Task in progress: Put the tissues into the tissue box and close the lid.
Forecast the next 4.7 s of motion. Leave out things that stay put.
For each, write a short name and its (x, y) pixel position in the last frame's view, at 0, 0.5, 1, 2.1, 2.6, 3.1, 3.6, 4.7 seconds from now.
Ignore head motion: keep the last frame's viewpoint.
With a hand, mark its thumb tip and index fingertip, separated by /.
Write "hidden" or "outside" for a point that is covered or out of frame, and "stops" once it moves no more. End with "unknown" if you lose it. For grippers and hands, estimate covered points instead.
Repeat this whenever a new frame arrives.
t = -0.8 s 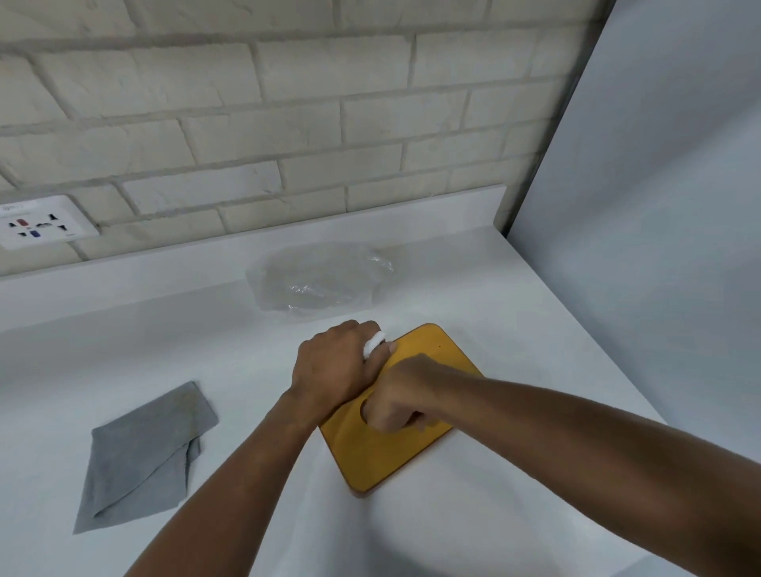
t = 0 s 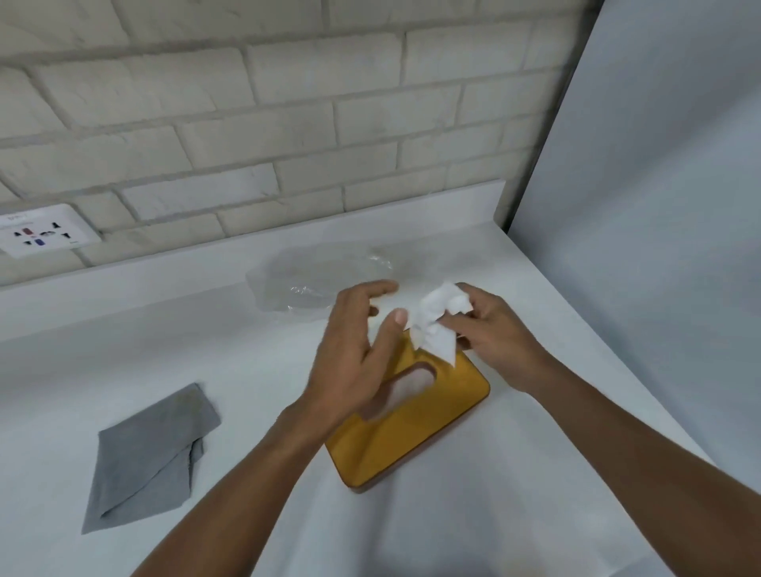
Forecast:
tissue box with wooden lid: (404, 410) (395, 403) (389, 403) (389, 387) stops
crumpled white tissue: (436, 319) (437, 318) (427, 316) (484, 299) (497, 302) (463, 310) (459, 305) hidden
white tissue sheet: (402, 390) (416, 372) (418, 366) (383, 349) (352, 266) (307, 284) (330, 286) hidden
white tissue sheet: hidden hidden hidden hidden (382, 370) (382, 370) (382, 370) (376, 354)
left hand: (399, 318)/(403, 297) (398, 376)/(405, 366) (405, 359)/(390, 358) (358, 319)/(360, 323) (309, 229)/(312, 226) (259, 253)/(251, 238) (288, 255)/(315, 256) (365, 326)/(356, 327)
right hand: (439, 314)/(429, 303) (437, 307)/(434, 308) (430, 311)/(431, 308) (482, 293)/(476, 290) (497, 298)/(490, 296) (463, 305)/(467, 314) (446, 302)/(459, 283) (342, 322)/(349, 318)

